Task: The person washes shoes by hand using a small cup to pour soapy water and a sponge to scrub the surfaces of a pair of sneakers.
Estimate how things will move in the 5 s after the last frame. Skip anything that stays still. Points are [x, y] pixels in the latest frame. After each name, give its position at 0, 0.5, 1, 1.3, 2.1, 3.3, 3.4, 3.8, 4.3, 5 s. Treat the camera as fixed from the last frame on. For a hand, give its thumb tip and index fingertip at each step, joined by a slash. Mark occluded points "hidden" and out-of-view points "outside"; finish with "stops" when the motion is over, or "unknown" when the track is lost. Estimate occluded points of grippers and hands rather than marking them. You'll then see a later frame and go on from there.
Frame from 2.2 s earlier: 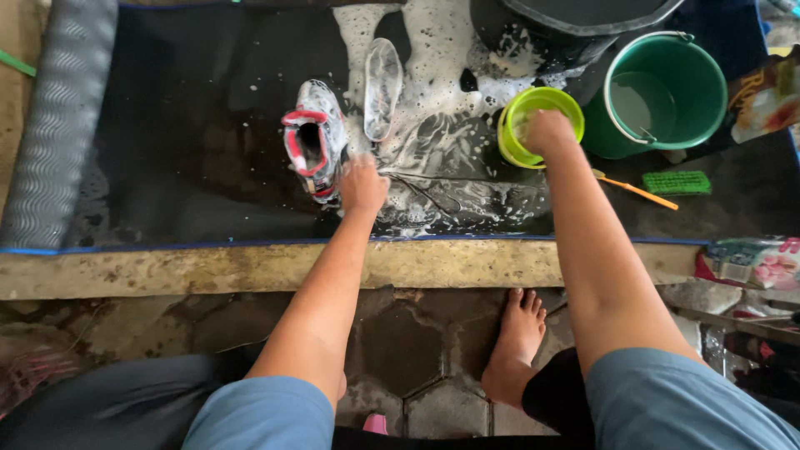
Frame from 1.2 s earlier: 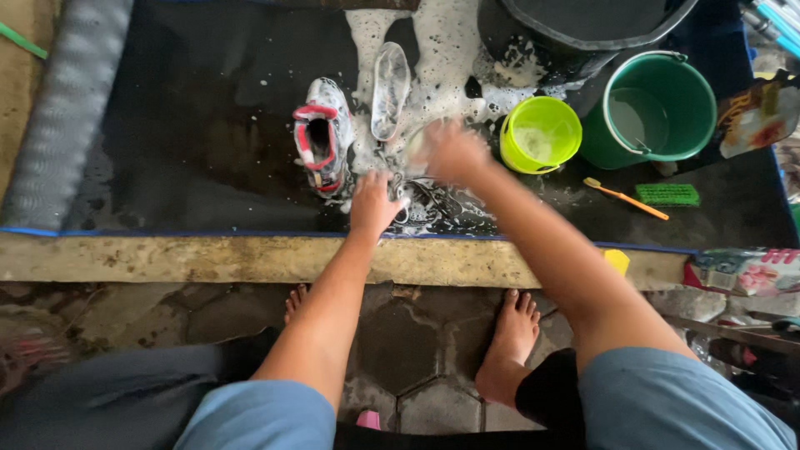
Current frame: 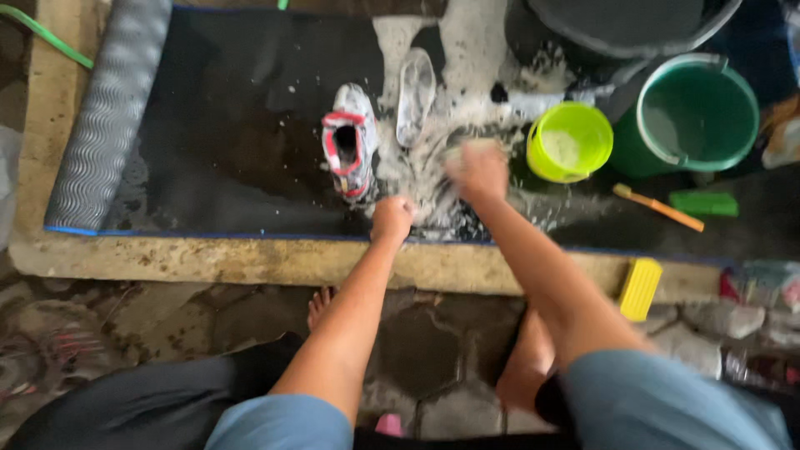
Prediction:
green and white scrub brush: [465, 156] [464, 158] [462, 155] [431, 188] [488, 142] [469, 114] [500, 90] [557, 125] [554, 140] [445, 176]
black shoelaces: [435, 175] [431, 177] [448, 180] [457, 158] [451, 176] [456, 177] [461, 171] [462, 162] [455, 165] [444, 205]
left hand: [411, 213]/[415, 214] [402, 211]/[402, 217] [454, 198]/[442, 174] [428, 198]/[427, 209] [421, 206]/[415, 208] [435, 206]/[420, 207] [438, 190]/[438, 191] [446, 207]/[462, 174] [441, 185]/[425, 164] [453, 224]/[440, 217]
right hand: [440, 163]/[459, 135] [427, 191]/[433, 158] [455, 148]/[473, 148] [415, 198]/[437, 173] [458, 146]/[474, 120] [445, 133]/[474, 99] [482, 99]/[517, 93] [556, 123]/[577, 126] [546, 152]/[559, 144] [430, 187]/[436, 166]

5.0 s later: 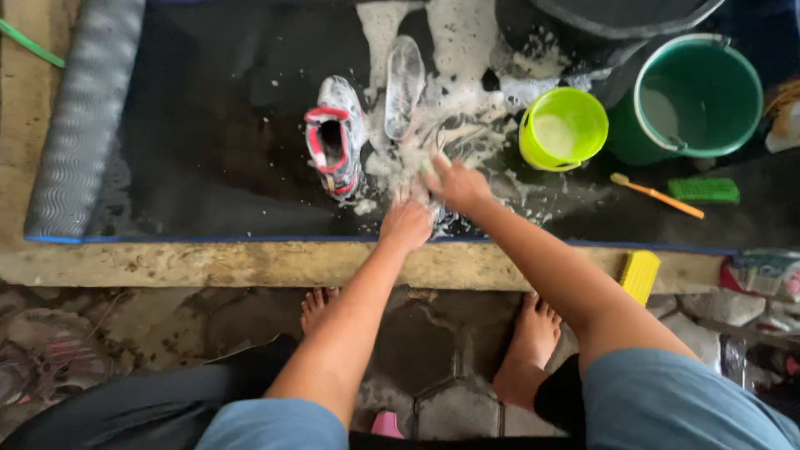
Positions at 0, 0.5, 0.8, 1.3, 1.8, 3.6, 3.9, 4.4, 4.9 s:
green and white scrub brush: [434, 171] [418, 173] [427, 179] [455, 138] [454, 143] hidden [541, 195] [541, 195] [531, 205]
black shoelaces: [435, 200] [436, 154] [435, 163] [437, 175] [436, 170] [483, 130] [450, 177] [465, 143] [465, 143]
left hand: [444, 220]/[432, 212] [443, 228]/[429, 221] [454, 228]/[428, 220] [448, 232]/[424, 208] [451, 232]/[429, 191] [492, 134]/[466, 123] [473, 183]/[465, 181] [411, 154]/[412, 140] [449, 138]/[439, 130]
right hand: [419, 183]/[425, 160] [416, 205]/[406, 198] [431, 205]/[440, 193] [441, 145]/[440, 119] [443, 162]/[440, 136] [529, 131]/[506, 135] [435, 142]/[446, 167] [487, 144]/[501, 124] [519, 188]/[532, 189]

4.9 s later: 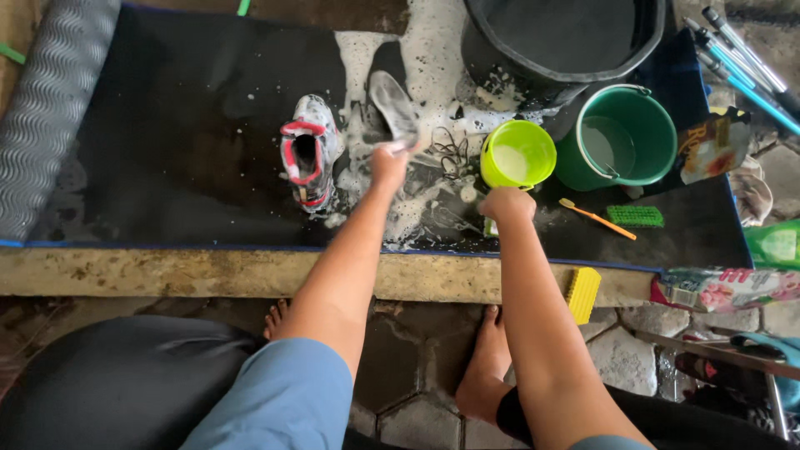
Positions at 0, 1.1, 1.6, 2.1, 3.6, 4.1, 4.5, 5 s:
black and red sneaker: [309, 153] [338, 131] [374, 163] [370, 156] [365, 161] [377, 166] [384, 155] [384, 160]
small lime green bucket: [518, 155] [518, 155] [518, 155] [518, 155] [518, 155] [518, 155] [517, 156] [461, 114]
green and white scrub brush: [492, 222] [512, 144] [484, 132] [364, 205] [443, 185] [499, 217] stops
grey shoe insole: [394, 109] [468, 153] stops
left hand: [420, 157]/[411, 150] [349, 129]/[332, 127] [362, 181]/[336, 162] [356, 202]/[350, 178] [362, 172]/[345, 169] [361, 151]/[355, 172] [379, 171]/[378, 161] [380, 188]/[380, 178]
right hand: [482, 207]/[494, 209] [516, 150]/[524, 154] [475, 158]/[503, 149] [361, 231]/[370, 191] [425, 204]/[455, 195] [486, 200]/[511, 217] [505, 163]/[538, 161] [475, 149]/[485, 100]

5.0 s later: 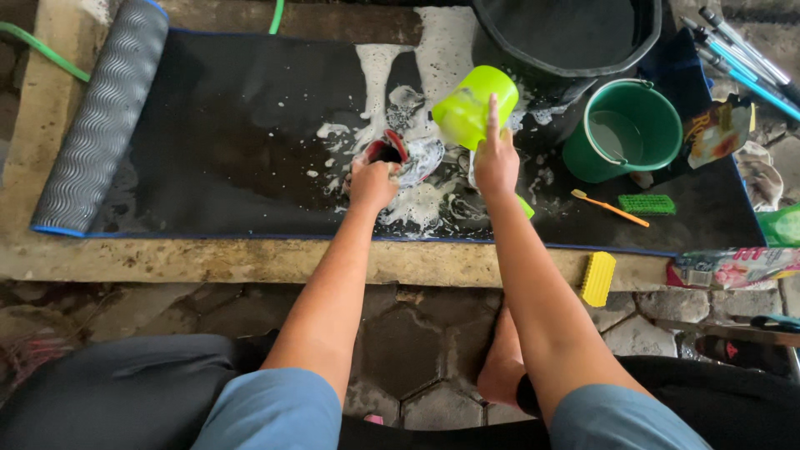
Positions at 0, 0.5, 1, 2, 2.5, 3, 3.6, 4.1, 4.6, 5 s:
black and red sneaker: [404, 159] [405, 164] [415, 145] [403, 163] [402, 156] [416, 99] [388, 126] [392, 129] [388, 126] [407, 137]
small lime green bucket: [476, 108] [522, 23] outside [411, 68] [395, 34] [557, 8] [544, 22] [423, 48] [559, 23] [536, 39]
left hand: [401, 184]/[400, 175] [410, 170]/[393, 175] [411, 154]/[405, 162] [404, 152]/[394, 142] [394, 106]/[398, 128] [397, 140]/[422, 133] [392, 152]/[385, 149] [404, 131]/[387, 100] [388, 133]/[375, 126] [384, 150]/[411, 145]
right hand: [489, 144]/[497, 96] [552, 70]/[565, 3] [592, 41]/outside [426, 99]/[439, 76] [436, 67]/[432, 4] [583, 12]/outside [569, 22]/outside [444, 90]/[463, 25] [588, 47]/outside [549, 43]/[559, 24]

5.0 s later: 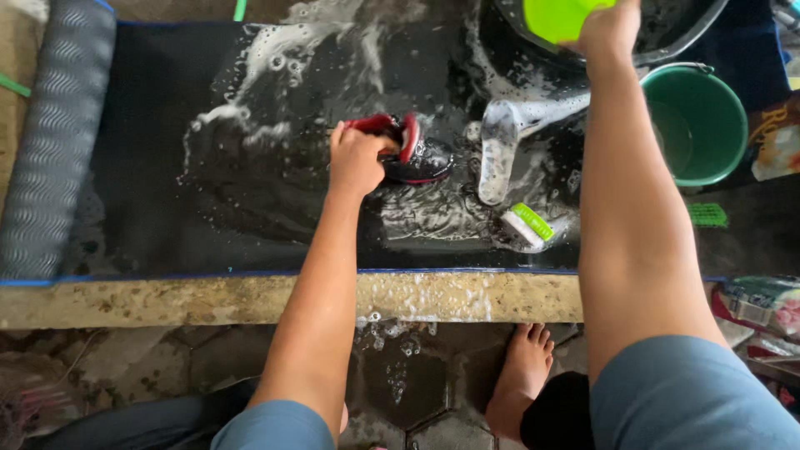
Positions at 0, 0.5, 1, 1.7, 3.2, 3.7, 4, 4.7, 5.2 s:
black and red sneaker: [400, 150] [391, 156] [396, 169] [400, 176] [392, 177] [392, 177] [392, 177] [400, 176] [389, 161]
small lime green bucket: [565, 18] [450, 34] [576, 17] [434, 36] [332, 48] [337, 55] [338, 49] [406, 72] outside
left hand: [375, 161]/[407, 153] [395, 138]/[389, 118] [402, 159]/[401, 152] [418, 134]/[400, 150] [313, 91]/[278, 47] [316, 110]/[296, 37] [314, 92]/[280, 57] [385, 139]/[386, 142] [428, 185]/[417, 152]
right hand: [582, 14]/outside [489, 69]/outside [597, 11]/outside [468, 67]/[463, 19] [406, 79]/[368, 80] [345, 110]/[341, 97] [367, 125]/[367, 75] [420, 121]/[439, 1] outside

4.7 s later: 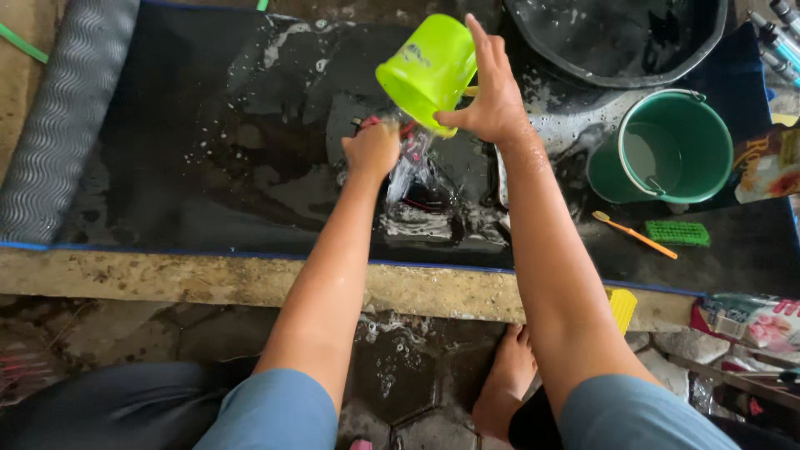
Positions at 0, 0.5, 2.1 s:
black and red sneaker: [410, 172] [402, 157] [406, 138]
small lime green bucket: [429, 72] [598, 21] [611, 17]
left hand: [397, 138]/[397, 141] [434, 185]/[427, 152] [360, 135]/[341, 112]
right hand: [436, 121]/[467, 10] [576, 16]/outside outside

